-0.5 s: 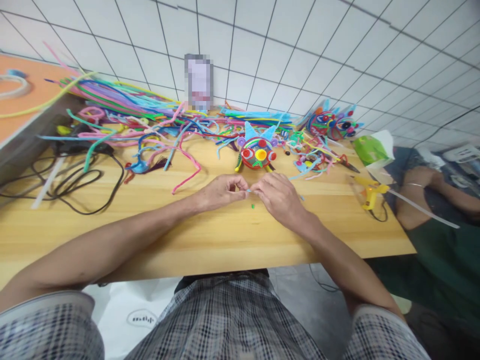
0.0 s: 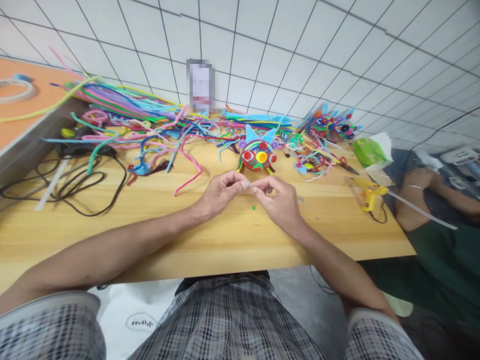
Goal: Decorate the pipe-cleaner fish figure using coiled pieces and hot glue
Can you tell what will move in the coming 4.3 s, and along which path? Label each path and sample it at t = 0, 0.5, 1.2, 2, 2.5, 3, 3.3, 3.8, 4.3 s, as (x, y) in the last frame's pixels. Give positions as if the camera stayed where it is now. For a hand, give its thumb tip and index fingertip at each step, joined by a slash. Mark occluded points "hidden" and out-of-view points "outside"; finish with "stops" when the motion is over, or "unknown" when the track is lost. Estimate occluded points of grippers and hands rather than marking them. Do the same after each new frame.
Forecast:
small light-blue pipe-cleaner piece: (250, 186) (251, 186) (262, 164) (268, 133) (272, 129) (267, 129) (268, 133) (269, 129) (266, 140)
left hand: (251, 185)/(245, 188) (252, 189)/(248, 191) (264, 164)/(255, 170) (278, 134)/(262, 141) (283, 127)/(267, 133) (282, 124)/(263, 135) (280, 137)/(264, 139) (280, 124)/(263, 134) (276, 139)/(261, 145)
right hand: (254, 188)/(252, 191) (256, 189)/(253, 191) (266, 167)/(262, 171) (273, 137)/(269, 143) (275, 133)/(273, 137) (269, 132)/(268, 135) (269, 137)/(268, 140) (269, 132)/(268, 135) (271, 140)/(268, 146)

